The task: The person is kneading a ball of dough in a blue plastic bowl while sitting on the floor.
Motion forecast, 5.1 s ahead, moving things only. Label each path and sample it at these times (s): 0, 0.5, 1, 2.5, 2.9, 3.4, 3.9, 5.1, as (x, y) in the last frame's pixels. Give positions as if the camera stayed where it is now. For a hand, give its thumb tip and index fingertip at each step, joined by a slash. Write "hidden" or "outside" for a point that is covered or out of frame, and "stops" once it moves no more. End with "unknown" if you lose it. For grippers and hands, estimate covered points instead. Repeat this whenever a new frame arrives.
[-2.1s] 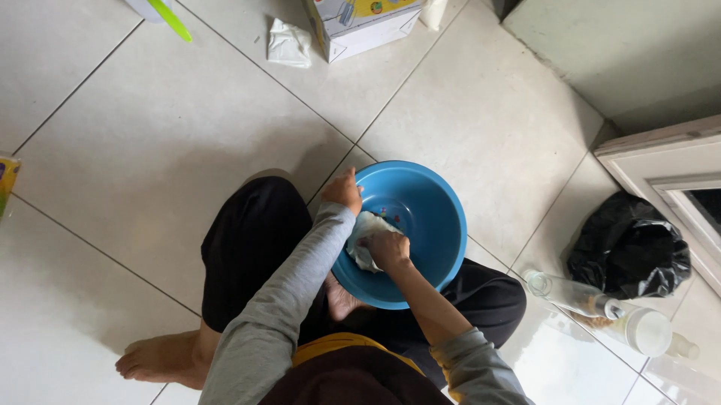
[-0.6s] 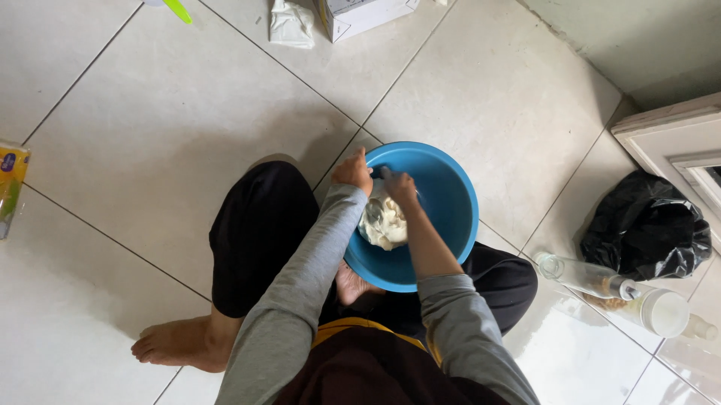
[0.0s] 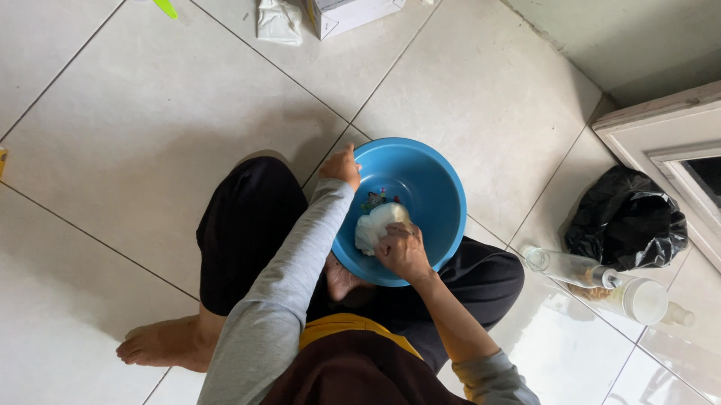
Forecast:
white dough ball: (382, 228) (385, 231) (380, 217) (377, 222) (382, 227) (390, 237) (378, 213) (382, 225)
right hand: (374, 245)/(384, 252) (398, 239)/(403, 233) (386, 188)/(384, 191) (366, 170)/(370, 183) (340, 236)/(360, 242) (385, 253)/(386, 225) (365, 187)/(375, 185) (370, 248)/(359, 216)

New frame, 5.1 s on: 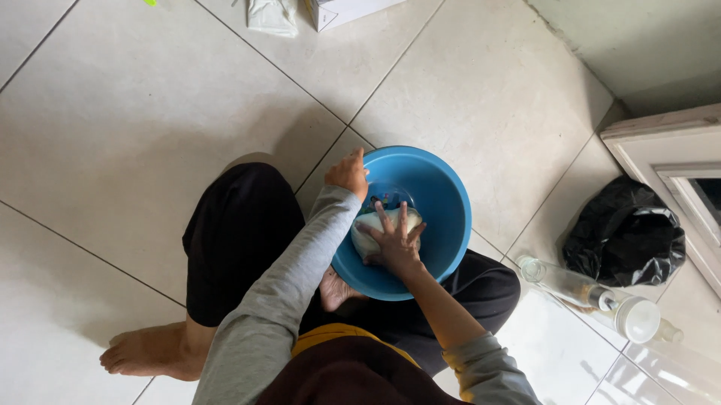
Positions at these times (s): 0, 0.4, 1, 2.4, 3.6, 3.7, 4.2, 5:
white dough ball: (383, 233) (381, 215) (389, 224) (374, 224) (383, 216) (384, 212) (386, 222) (386, 244)
right hand: (369, 256)/(359, 222) (364, 216)/(367, 190) (373, 245)/(380, 203) (356, 231)/(358, 230) (367, 190)/(377, 184) (369, 181)/(380, 177) (370, 200)/(378, 192) (385, 267)/(386, 261)

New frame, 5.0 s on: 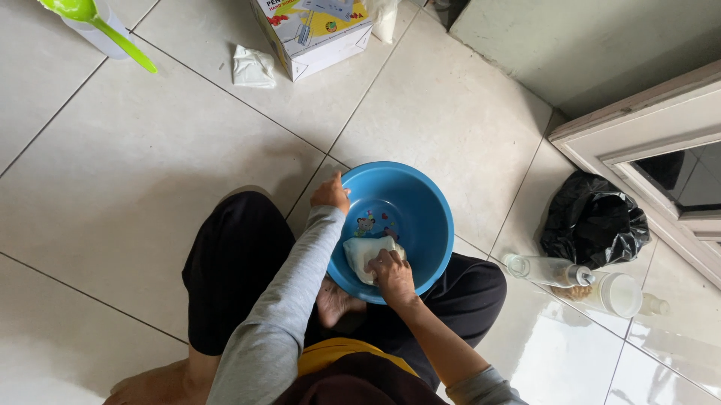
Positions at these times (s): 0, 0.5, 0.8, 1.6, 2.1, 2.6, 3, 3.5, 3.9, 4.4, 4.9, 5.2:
white dough ball: (371, 256) (364, 242) (368, 230) (370, 244) (375, 243) (371, 227) (356, 243) (370, 247) (376, 250) (394, 256) (368, 229) (362, 229)
blue plastic bowl: (389, 232) (387, 229) (387, 228) (381, 232) (387, 235) (383, 222) (370, 232) (373, 227) stops
left hand: (348, 189)/(337, 175) (346, 188)/(337, 174) (345, 187)/(336, 174) (333, 195)/(319, 182) (349, 189)/(334, 178) (328, 197)/(311, 188) (329, 187)/(316, 172) stops
right hand: (374, 279)/(373, 272) (372, 233)/(371, 229) (373, 211)/(369, 206) (375, 238)/(365, 210) (395, 237)/(412, 224) (368, 221)/(382, 199) (359, 243)/(353, 223) (379, 245)/(385, 228) (398, 251)/(403, 230) (427, 264)/(432, 240) (374, 235)/(379, 221) (358, 225)/(375, 215)

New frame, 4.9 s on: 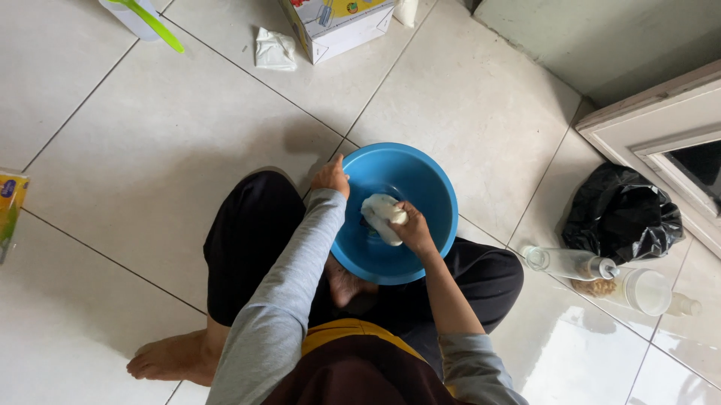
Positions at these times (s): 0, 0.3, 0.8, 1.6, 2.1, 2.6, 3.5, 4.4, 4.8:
white dough ball: (384, 217) (379, 217) (374, 206) (379, 214) (379, 214) (378, 220) (400, 239) (377, 212) (383, 215)
right hand: (391, 223)/(395, 209) (375, 213)/(393, 204) (366, 183)/(379, 181) (385, 235)/(384, 208) (404, 199)/(406, 191) (380, 179)/(387, 192) (401, 252)/(410, 240) (365, 176)/(373, 181) (405, 217)/(402, 199)

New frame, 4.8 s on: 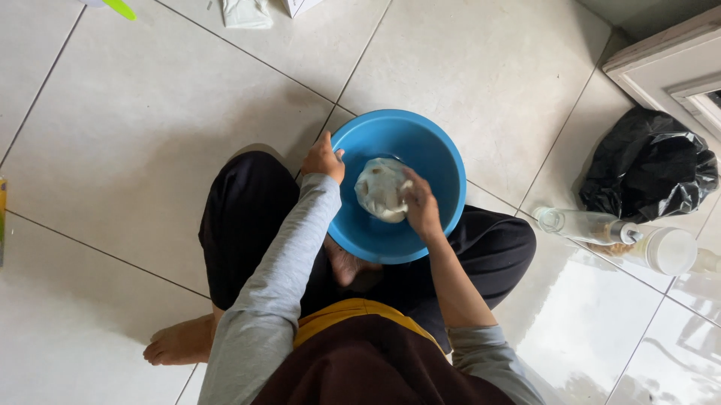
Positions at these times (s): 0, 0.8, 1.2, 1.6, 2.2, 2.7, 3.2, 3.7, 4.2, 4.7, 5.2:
white dough ball: (384, 189) (385, 187) (376, 209) (379, 209) (383, 186) (390, 201) (391, 191) (384, 190) (381, 210) (382, 207) (377, 185)
left hand: (340, 149)/(326, 136) (338, 156)/(321, 144) (335, 160)/(318, 144) (361, 128)/(350, 112) (343, 145)/(325, 134) (344, 174)/(318, 152) (343, 156)/(326, 141) (338, 158)/(322, 146) (338, 159)/(322, 147) (339, 160)/(322, 147) (329, 172)/(311, 162)
right hand: (409, 190)/(405, 170) (374, 177)/(391, 160) (374, 240)/(374, 216) (383, 225)/(385, 221) (383, 176)/(380, 176) (386, 199)/(381, 198) (421, 175)/(425, 166) (376, 151)/(389, 160) (377, 236)/(379, 233) (389, 219)/(397, 220) (373, 170)/(379, 163)

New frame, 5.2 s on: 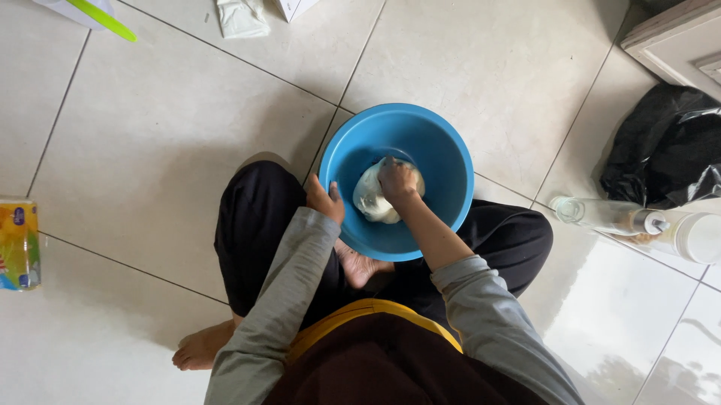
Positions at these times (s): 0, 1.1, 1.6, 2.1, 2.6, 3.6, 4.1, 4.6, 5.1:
white dough ball: (385, 191) (400, 194) (394, 211) (412, 219) (385, 199) (404, 199) (406, 191) (394, 204) (390, 220)
blue plastic bowl: (395, 182) (405, 187) (408, 192) (408, 191) (405, 189) (411, 196) (411, 193) (409, 188) (413, 195)
left hand: (333, 183)/(315, 174) (341, 176)/(324, 164) (345, 175)/(328, 165) (379, 134)/(371, 120) (375, 134)/(366, 121) (367, 182)/(327, 155) (358, 165)/(338, 155) (347, 179)/(331, 173) (371, 148)/(353, 134)
right hand: (381, 176)/(387, 168) (404, 154)/(414, 164) (347, 212)/(357, 211) (428, 238)/(430, 225) (373, 168)/(374, 164) (439, 188)/(446, 185) (432, 161)/(427, 162) (356, 204)/(357, 195) (377, 231)/(373, 204)

